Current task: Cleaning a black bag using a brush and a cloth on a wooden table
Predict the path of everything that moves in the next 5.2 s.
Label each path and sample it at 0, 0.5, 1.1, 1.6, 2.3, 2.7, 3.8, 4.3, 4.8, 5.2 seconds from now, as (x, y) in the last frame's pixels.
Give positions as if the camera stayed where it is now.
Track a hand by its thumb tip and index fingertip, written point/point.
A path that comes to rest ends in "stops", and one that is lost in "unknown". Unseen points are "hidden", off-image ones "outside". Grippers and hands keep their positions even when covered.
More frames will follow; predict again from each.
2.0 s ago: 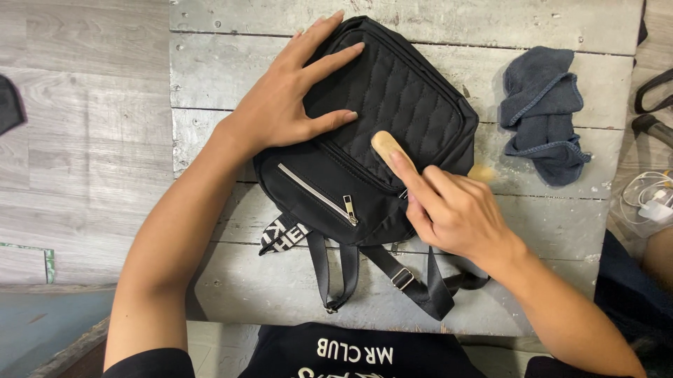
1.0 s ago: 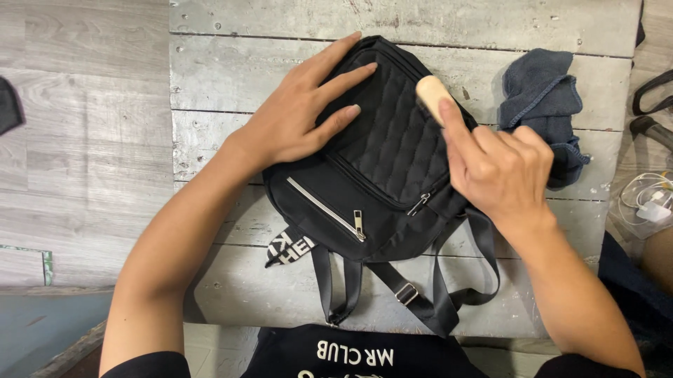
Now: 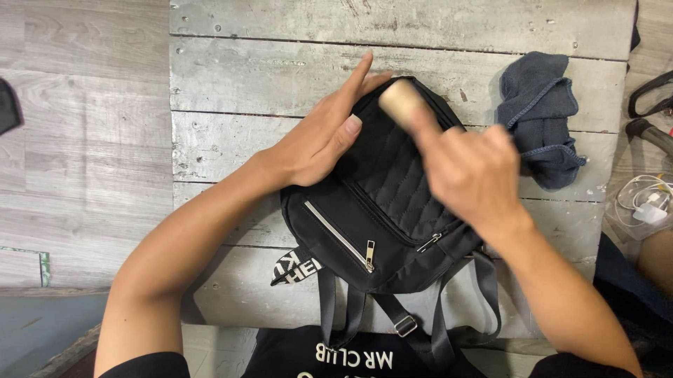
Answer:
black quilted backpack: (387, 187) (388, 184) (390, 186) (390, 184) (382, 170) (379, 168) (374, 158) (369, 152) (364, 147) (362, 144)
wooden brush: (414, 120) (373, 171) (434, 127) (372, 198) (383, 186) (381, 190) (415, 164) (446, 137) (386, 199) (393, 197)
left hand: (356, 125)/(369, 54) (358, 121)/(372, 59) (370, 119)/(389, 85) (376, 125)/(396, 93) (363, 110)/(383, 80) (359, 110)/(377, 79) (348, 99)/(363, 69) (341, 93)/(356, 62) (336, 88)/(350, 53) (334, 86)/(345, 51)
right hand: (430, 131)/(418, 104) (392, 180)/(371, 164) (443, 144)/(436, 118) (393, 204)/(368, 188) (406, 192)/(389, 171) (402, 204)/(379, 185) (434, 173)/(415, 148) (460, 155)/(453, 126) (406, 208)/(383, 195) (413, 205)/(391, 197)

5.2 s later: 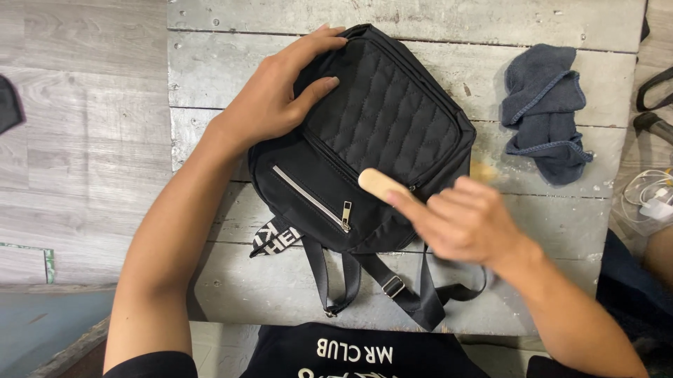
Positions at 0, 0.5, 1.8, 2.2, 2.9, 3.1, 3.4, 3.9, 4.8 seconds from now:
black quilted backpack: (362, 140) (361, 139) (384, 171) (387, 183) (384, 182) (385, 182) (384, 182) (382, 173) (378, 166)
wooden brush: (394, 194) (455, 122) (372, 188) (375, 168) (386, 156) (386, 162) (431, 123) (371, 200) (452, 116)
left hand: (332, 80)/(344, 44) (334, 80)/(343, 40) (350, 99)/(378, 72) (339, 109)/(381, 75) (360, 106)/(383, 81) (351, 105)/(387, 89) (346, 105)/(386, 87) (334, 102)/(380, 76) (329, 89)/(371, 67)
right hand: (414, 202)/(392, 194) (468, 136)/(457, 115) (401, 194)/(367, 183) (397, 175)/(369, 163) (408, 159)/(382, 146) (410, 169)/(379, 151) (445, 144)/(437, 106) (387, 210)/(366, 195) (463, 131)/(449, 111)

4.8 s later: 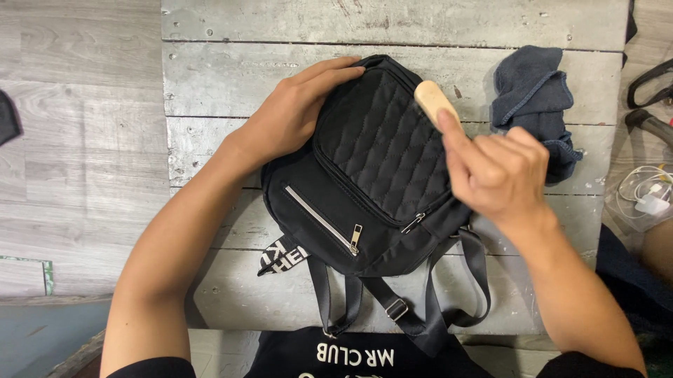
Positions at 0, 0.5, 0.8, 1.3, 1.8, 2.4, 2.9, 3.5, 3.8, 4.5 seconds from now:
black quilted backpack: (372, 168) (369, 163) (366, 158) (358, 150) (352, 142) (346, 138) (346, 141) (356, 160) (357, 163) (359, 166)
wooden brush: (444, 118) (379, 184) (409, 150) (393, 173) (441, 130) (431, 145) (511, 110) (464, 127) stops
blue-gray cloth: (534, 108) (534, 108) (534, 108) (534, 108) (534, 108) (534, 108) (534, 108) (527, 96) (410, 93) (348, 101)
left hand: (322, 94)/(362, 71) (316, 90)/(360, 67) (308, 86)/(353, 62) (298, 78)/(342, 54) (298, 66)/(331, 45) (284, 64)/(323, 40) (292, 64)/(324, 43) (309, 79)/(345, 62) (315, 79)/(344, 63) (303, 96)/(348, 59)
right hand: (455, 132)/(440, 113) (407, 197)/(373, 180) (424, 163)/(404, 137) (412, 182)/(388, 164) (463, 148)/(442, 121) (443, 164)/(433, 132) (503, 116)/(532, 75) (511, 108)/(542, 63) (424, 115)/(416, 91) (386, 127)/(347, 111)

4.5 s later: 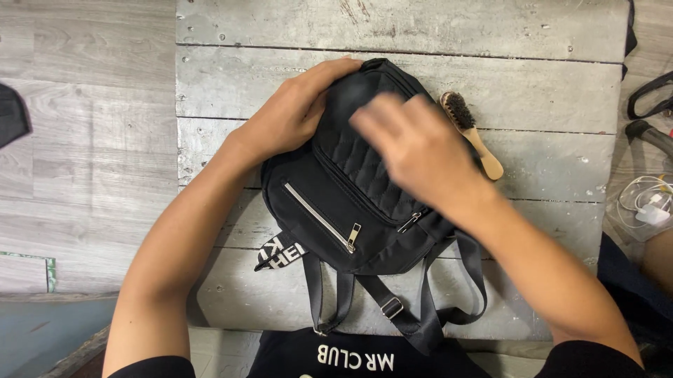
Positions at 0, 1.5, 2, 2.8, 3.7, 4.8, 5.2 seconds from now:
black quilted backpack: (366, 168) (365, 163) (367, 160) (369, 166) (293, 36) (364, 125) (352, 121)
wooden brush: (470, 134) (470, 134) (470, 134) hidden (542, 78) (496, 118) (473, 110)
blue-gray cloth: (357, 105) (409, 156) (428, 148) (569, 111) stops
left hand: (313, 99)/(358, 64) (332, 88)/(359, 61) (320, 91)/(357, 56) (397, 170)/(439, 91) (237, 8)/outside (365, 162)/(337, 132) (339, 184)/(295, 170)
right hand: (393, 131)/(356, 114) (459, 179)/(405, 172) (462, 181)/(416, 168) (510, 118)/(528, 116) (554, 101)/(556, 96) (443, 148)/(486, 159) (424, 136)/(470, 138)

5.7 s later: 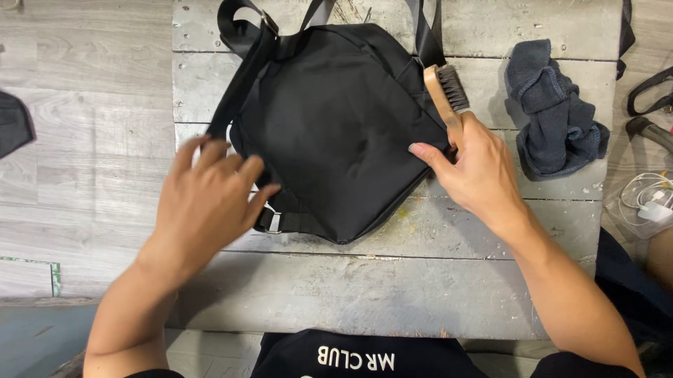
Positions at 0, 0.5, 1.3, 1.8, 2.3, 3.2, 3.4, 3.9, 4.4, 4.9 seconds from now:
black quilted backpack: (339, 131) (392, 127) (400, 128) (406, 141) (412, 151) (416, 156) (416, 163) (420, 165) (422, 175) (419, 175)
wooden brush: (449, 108) (538, 80) (454, 137) (466, 133) (421, 130) (403, 129) (391, 146) (412, 112) (370, 164) (407, 122)
left hand: (269, 189)/(249, 176) (291, 199)/(299, 176) (295, 112)/(300, 92) (332, 93)/(333, 79) (338, 100)/(328, 97) (347, 101)/(315, 123) (349, 105)/(318, 125) (350, 109)/(321, 133) stops
right hand: (415, 145)/(457, 146) (490, 107)/(520, 122) (431, 150)/(477, 144) (462, 150)/(488, 145) (434, 153)/(432, 137) (411, 149)/(411, 141) (402, 154)/(389, 134) (420, 129)/(413, 99) (388, 172)/(364, 153) (417, 139)/(408, 112)

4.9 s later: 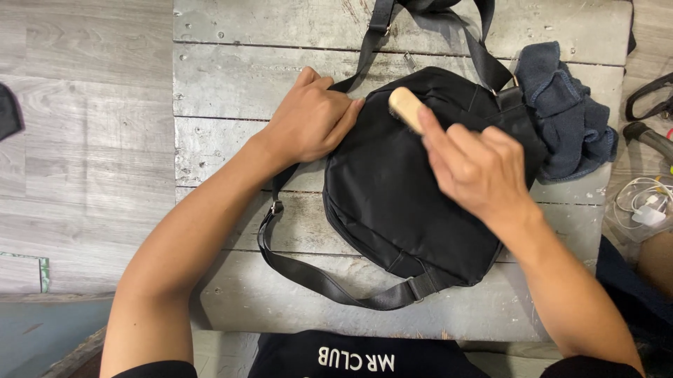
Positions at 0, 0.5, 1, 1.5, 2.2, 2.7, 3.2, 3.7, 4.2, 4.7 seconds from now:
black quilted backpack: (429, 174) (428, 175) (415, 168) (404, 159) (400, 156) (397, 149) (393, 145) (389, 140) (384, 134) (388, 132)
wooden brush: (419, 120) (370, 211) (399, 171) (437, 121) (401, 170) (459, 109) (428, 141) (388, 197) (384, 216) (421, 159)
left hand: (362, 105)/(329, 127) (363, 105)/(327, 126) (349, 98)/(314, 116) (340, 81)/(304, 104) (341, 78)/(304, 95) (337, 73)/(302, 88) (335, 67)/(300, 82) (331, 63)/(298, 73) (326, 52)/(291, 65) (335, 87)/(328, 72)
right hand: (428, 138)/(421, 109) (392, 213)/(363, 203) (415, 181)/(406, 171) (451, 137)/(442, 112) (416, 182)/(404, 164) (472, 125)/(463, 100) (438, 158)/(438, 158) (398, 210)/(402, 208) (409, 220)/(381, 210) (434, 169)/(424, 150)

